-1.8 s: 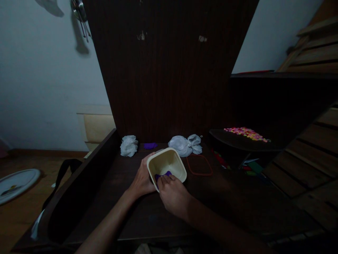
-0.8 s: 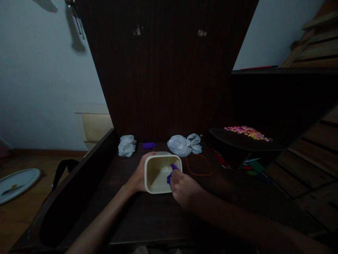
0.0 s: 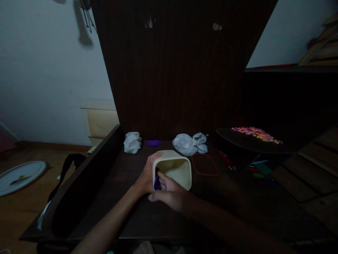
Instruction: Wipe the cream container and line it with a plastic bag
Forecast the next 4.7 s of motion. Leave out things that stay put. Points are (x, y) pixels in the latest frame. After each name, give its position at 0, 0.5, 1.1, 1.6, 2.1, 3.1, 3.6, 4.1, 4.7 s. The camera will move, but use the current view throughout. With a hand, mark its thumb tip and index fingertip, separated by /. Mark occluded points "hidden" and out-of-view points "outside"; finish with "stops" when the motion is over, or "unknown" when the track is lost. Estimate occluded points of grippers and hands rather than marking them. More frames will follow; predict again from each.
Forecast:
purple cloth: (157, 183) (159, 186) (177, 178) (171, 177) (165, 176) (169, 172) hidden hidden (168, 185)
left hand: (167, 183)/(161, 156) (167, 181)/(161, 155) (170, 189)/(166, 157) (170, 190)/(165, 159) (170, 185)/(163, 156) (171, 189)/(164, 157) (168, 182)/(162, 156) (167, 181)/(161, 156) (170, 188)/(163, 156)
right hand: (147, 198)/(148, 175) (153, 221)/(152, 180) (164, 212)/(174, 193) (164, 211)/(164, 182) (149, 205)/(153, 179) (153, 210)/(156, 175) unknown

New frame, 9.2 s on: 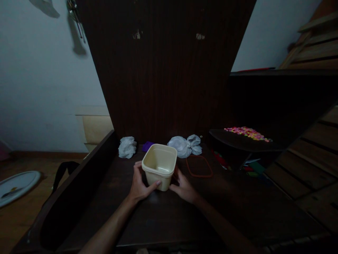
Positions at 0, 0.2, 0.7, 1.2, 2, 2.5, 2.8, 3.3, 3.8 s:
cream container: (159, 166) (159, 165) (165, 162) (161, 154) stops
loose white plastic bag: (127, 147) (127, 147) (127, 147) (127, 147) (128, 147) (126, 143) (133, 126) (146, 122) (146, 115)
left hand: (158, 180)/(146, 165) (157, 177)/(150, 171) (150, 184)/(151, 187) (136, 208)/(136, 206) (126, 149)/(125, 152) (117, 125)/(116, 128) (123, 116)/(120, 113) (134, 123)/(120, 104) (146, 117)/(145, 112)
right hand: (168, 185)/(171, 161) (172, 186)/(171, 165) (171, 189)/(172, 172) (172, 191)/(172, 175) (182, 195)/(185, 173) (178, 144)/(175, 138) (141, 140)/(147, 126) (167, 112)/(165, 115) (146, 134)/(141, 137)

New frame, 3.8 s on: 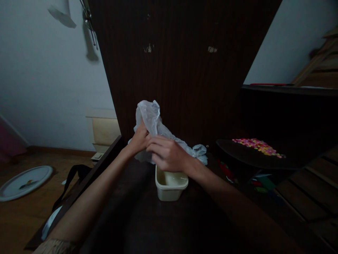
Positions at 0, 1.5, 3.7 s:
loose white plastic bag: (154, 129) (150, 160) (172, 164)
left hand: (154, 130)/(153, 124) (134, 151)/(138, 147) (168, 158)/(168, 173)
right hand: (154, 150)/(149, 153) (182, 151)/(179, 147) (221, 139)/(218, 144)

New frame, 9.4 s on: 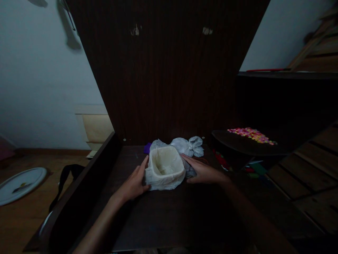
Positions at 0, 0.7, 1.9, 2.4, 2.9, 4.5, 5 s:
cream container: (167, 167) (167, 167) (168, 172) (169, 173) (167, 174) (164, 180) (165, 179)
loose white plastic bag: (167, 169) (167, 173) (170, 179) (170, 181) (169, 181) (167, 187) (169, 188)
left hand: (148, 185)/(146, 156) (151, 180)/(144, 148) (167, 185)/(152, 151) (167, 186)/(155, 153) (167, 187)/(155, 153) (163, 194)/(151, 157) (163, 194)/(151, 157)
right hand: (186, 182)/(178, 154) (147, 146)/(154, 156) (160, 178)/(163, 171) unknown

